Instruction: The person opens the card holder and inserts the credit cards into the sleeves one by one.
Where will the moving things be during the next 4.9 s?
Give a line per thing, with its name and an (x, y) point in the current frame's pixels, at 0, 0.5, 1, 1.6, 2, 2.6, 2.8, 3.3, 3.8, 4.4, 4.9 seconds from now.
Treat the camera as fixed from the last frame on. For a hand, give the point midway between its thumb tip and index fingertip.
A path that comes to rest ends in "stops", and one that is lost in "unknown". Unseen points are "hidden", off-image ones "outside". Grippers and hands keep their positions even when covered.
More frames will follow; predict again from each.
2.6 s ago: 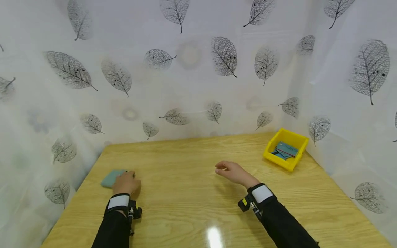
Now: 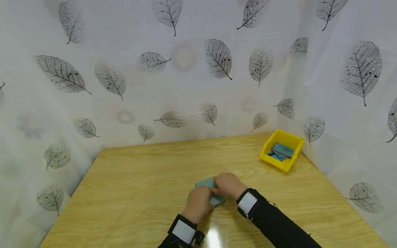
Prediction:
left hand: (211, 205) (209, 208) (208, 208) (207, 208) (208, 208) (208, 207) (208, 208) (207, 205) (204, 202) (212, 198) (219, 196)
right hand: (215, 190) (213, 192) (212, 194) (217, 188) (231, 185) (232, 187) (233, 186) (228, 184) (230, 188) (227, 199) (224, 200)

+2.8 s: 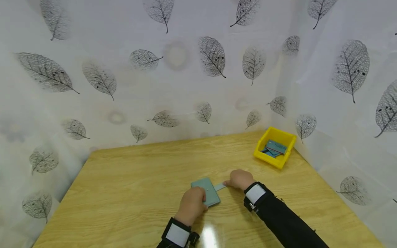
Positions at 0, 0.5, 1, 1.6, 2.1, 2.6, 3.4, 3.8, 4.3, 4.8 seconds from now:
green card holder: (206, 193) (206, 192) (205, 191) (204, 189) (204, 189) (204, 190) (194, 192) stops
left hand: (205, 207) (203, 205) (200, 201) (208, 197) (214, 195) (208, 189) (176, 202) (175, 203) (202, 190) (208, 196)
right hand: (229, 185) (223, 182) (226, 187) (223, 198) (220, 199) stops

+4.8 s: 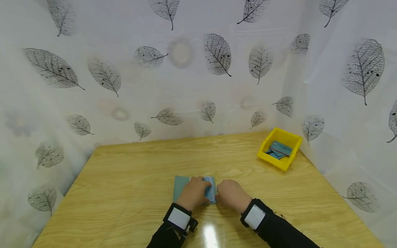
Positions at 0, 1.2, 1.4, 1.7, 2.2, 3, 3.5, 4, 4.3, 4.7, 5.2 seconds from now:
left hand: (210, 196) (181, 199) (178, 204) (184, 196) (207, 184) (188, 184) (176, 191) (197, 179) (207, 183) (208, 182) (201, 175)

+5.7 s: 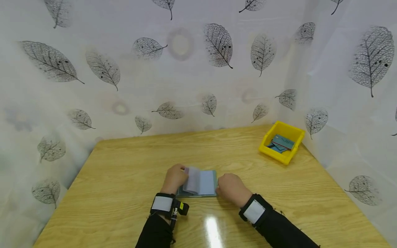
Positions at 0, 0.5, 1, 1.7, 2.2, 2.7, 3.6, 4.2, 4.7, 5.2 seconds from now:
yellow plastic bin: (282, 143) (282, 143) (282, 143) (282, 143) (282, 143) (282, 143) (282, 143) (282, 141) (276, 143) (262, 148)
left hand: (184, 172) (179, 172) (187, 176) (198, 167) (202, 188) (192, 185) unknown
right hand: (220, 192) (220, 192) (221, 192) (221, 191) (221, 191) (222, 191) (233, 182) (274, 151) (270, 159) (263, 163)

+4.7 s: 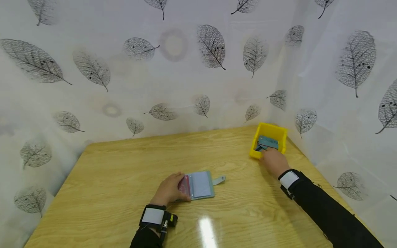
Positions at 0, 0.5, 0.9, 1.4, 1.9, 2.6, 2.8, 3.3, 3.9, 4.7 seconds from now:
yellow plastic bin: (269, 143) (255, 148) stops
teal credit card with black stripe: hidden hidden hidden hidden (249, 146) (248, 147) (247, 142) (210, 160) (181, 175) (180, 184)
right hand: (262, 159) (256, 162) (254, 148) (250, 151) (251, 153) (251, 152) (252, 145) (212, 154) (199, 173) (200, 186)

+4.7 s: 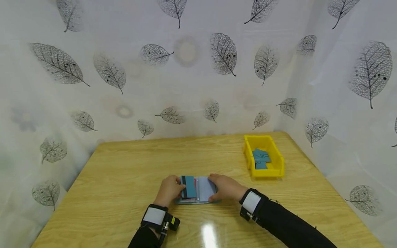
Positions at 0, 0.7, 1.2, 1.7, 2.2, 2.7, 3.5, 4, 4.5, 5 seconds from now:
green card holder: (198, 190) (199, 190) (199, 190) (199, 190) (199, 190) (199, 190) (210, 188) (213, 189) stops
teal credit card with black stripe: (188, 187) (192, 187) (197, 188) (203, 188) (206, 188) (208, 189) (220, 186) (212, 183) (203, 186) (204, 187)
left hand: (183, 185) (187, 184) (192, 186) (198, 187) (200, 189) (198, 192) (202, 193) (204, 193) (202, 186) (204, 189)
right hand: (208, 190) (208, 190) (208, 189) (208, 188) (209, 188) (209, 189) (219, 186) (210, 178) (202, 187) (204, 190)

